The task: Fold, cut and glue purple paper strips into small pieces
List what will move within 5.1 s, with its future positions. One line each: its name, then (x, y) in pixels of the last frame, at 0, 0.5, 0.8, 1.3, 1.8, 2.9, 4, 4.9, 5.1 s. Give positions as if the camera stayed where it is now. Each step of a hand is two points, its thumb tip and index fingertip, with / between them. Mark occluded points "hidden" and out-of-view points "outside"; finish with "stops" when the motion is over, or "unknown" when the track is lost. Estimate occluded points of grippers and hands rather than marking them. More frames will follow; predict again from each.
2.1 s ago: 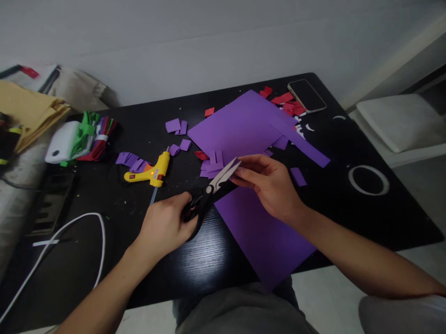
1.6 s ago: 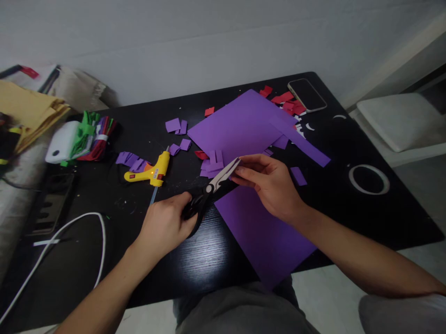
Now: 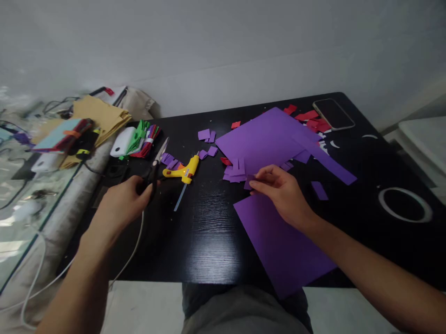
black-handled scissors: (154, 165) (145, 174) (150, 169) (157, 169) stops
small folded purple paper piece: (249, 184) (246, 183) (246, 183) (239, 195) (236, 201) (237, 200) (238, 193) stops
left hand: (156, 184)/(146, 192) (141, 187)/(134, 194) (147, 181)/(140, 184) (226, 188)/(224, 186) (233, 193)/(233, 198) (236, 197)/(235, 200) (236, 198)/(235, 195) (237, 201)/(235, 195) (237, 201)/(234, 191)
right hand: (249, 182)/(258, 178) (247, 184)/(247, 177) (248, 184)/(247, 177) (241, 198)/(247, 186) (237, 200)/(236, 203) (238, 197)/(238, 200) (239, 190)/(238, 190) (237, 199)/(240, 187) (238, 199)/(240, 188)

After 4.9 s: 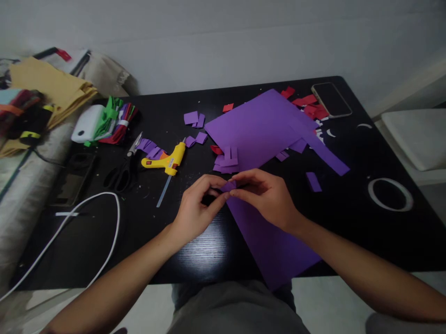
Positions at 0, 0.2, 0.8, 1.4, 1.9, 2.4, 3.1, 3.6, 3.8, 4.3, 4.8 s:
yellow hot glue gun: (171, 160) (171, 160) (171, 160) (171, 160) (171, 160) (171, 160) (172, 161) (164, 144) (160, 149) (175, 161) (196, 178)
small folded purple paper piece: (229, 186) (229, 187) (228, 189) (229, 189) (227, 191) (227, 191) (235, 185) (235, 180) (237, 177) (240, 172) (236, 172)
left hand: (228, 195)/(227, 188) (229, 195)/(225, 184) (231, 196)/(226, 190) (233, 195)/(227, 182) (229, 195)/(229, 181) (228, 192)/(228, 185) (158, 169)/(168, 153) (172, 162)/(167, 143) (173, 158)/(175, 152) (183, 167)/(185, 166) (199, 185)/(198, 187)
right hand: (229, 193)/(232, 180) (230, 193)/(232, 180) (230, 193)/(231, 189) (229, 190)/(232, 189) (228, 192)/(229, 191) (228, 194)/(226, 191) (238, 181)/(240, 183) (235, 183)/(242, 176) (240, 177)/(243, 171) (242, 171)/(245, 166) (240, 176)/(243, 170)

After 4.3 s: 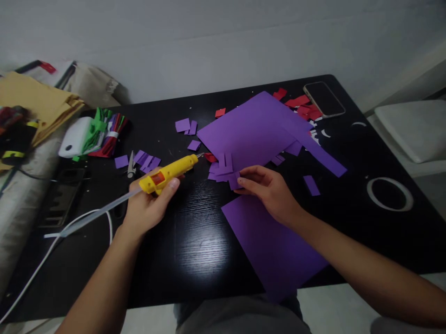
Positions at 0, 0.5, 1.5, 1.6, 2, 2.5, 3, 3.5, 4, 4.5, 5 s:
yellow hot glue gun: (166, 174) (188, 191) (193, 194) (193, 194) (194, 194) (196, 200) (197, 199) (194, 192) (192, 184) (195, 187) (191, 184)
small folded purple paper piece: (235, 181) (231, 182) (229, 184) (229, 184) (230, 183) (233, 179) (232, 179) (235, 176) (236, 179) (232, 187) (225, 198)
left hand: (175, 180)/(178, 177) (193, 198)/(192, 199) (199, 201)/(191, 206) (199, 200)/(191, 206) (199, 201)/(195, 203) (201, 207)/(198, 206) (202, 206)/(193, 210) (199, 199)/(196, 196) (186, 195)/(186, 182) (185, 199)/(188, 179) (218, 204)/(219, 200)
right hand: (237, 180)/(240, 174) (234, 186)/(238, 178) (230, 192)/(235, 183) (230, 192)/(235, 183) (230, 190)/(235, 181) (236, 182)/(240, 175) (236, 183)/(240, 175) (239, 180)/(244, 171) (242, 175)/(241, 172) (236, 187)/(242, 179) (222, 208)/(233, 194)

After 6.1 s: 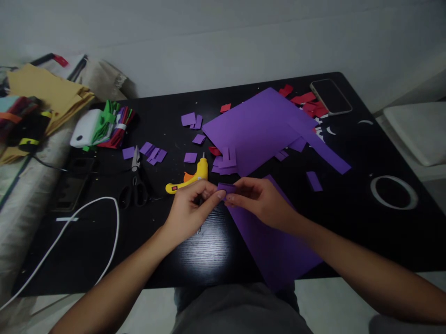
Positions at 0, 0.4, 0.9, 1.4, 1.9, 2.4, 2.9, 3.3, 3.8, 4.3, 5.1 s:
yellow hot glue gun: (197, 175) (197, 175) (197, 175) (197, 175) (197, 175) (197, 175) (197, 175) (197, 175) (197, 175) (199, 178) (204, 183)
small folded purple paper piece: (226, 188) (224, 192) (221, 193) (223, 191) (224, 193) (227, 192) (226, 197) (225, 196) (228, 189) (240, 170) (238, 170)
left hand: (223, 194)/(220, 200) (225, 199)/(216, 204) (225, 200)/(217, 205) (224, 197)/(214, 206) (227, 201)/(217, 209) (221, 195)/(223, 191) (224, 197)/(222, 197) (227, 200)/(223, 197) (201, 184)/(205, 182) (189, 190)/(192, 177) (204, 193)/(205, 192)
right hand: (224, 200)/(228, 195) (224, 201)/(228, 196) (227, 199)/(231, 200) (228, 198)/(231, 195) (228, 196)/(230, 194) (231, 192)/(229, 189) (231, 195)/(229, 194) (226, 204)/(229, 193) (230, 198)/(234, 183) (243, 173)/(246, 165) (241, 177)/(243, 166)

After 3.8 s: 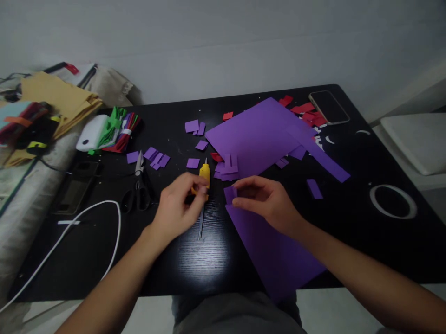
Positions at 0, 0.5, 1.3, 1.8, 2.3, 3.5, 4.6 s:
yellow hot glue gun: (203, 174) (201, 184) (206, 189) (205, 188) (205, 185) (208, 191) (200, 179)
small folded purple paper piece: (230, 195) (242, 177) (240, 177) (239, 178) (239, 177) (244, 173) (238, 181)
left hand: (204, 190)/(207, 187) (191, 195)/(194, 182) (207, 199)/(207, 198) (204, 195)/(203, 200) (206, 193)/(207, 192) (210, 198)/(207, 198) (189, 183)/(193, 177)
right hand: (232, 205)/(236, 189) (245, 180)/(248, 172) (243, 184)/(245, 173) (240, 188)/(244, 174) (241, 186)/(246, 174) (245, 180)/(250, 169) (246, 178)/(244, 176)

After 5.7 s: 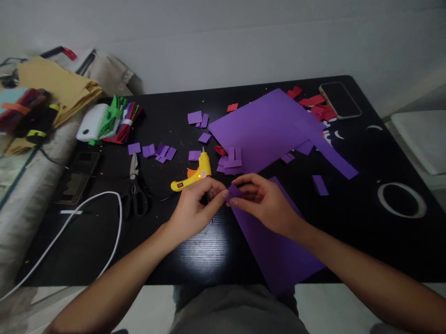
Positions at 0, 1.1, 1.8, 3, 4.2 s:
left hand: (227, 192)/(225, 196) (229, 194)/(220, 201) (229, 195)/(220, 206) stops
right hand: (228, 204)/(232, 184) (231, 197)/(236, 200) (230, 196)/(236, 204) stops

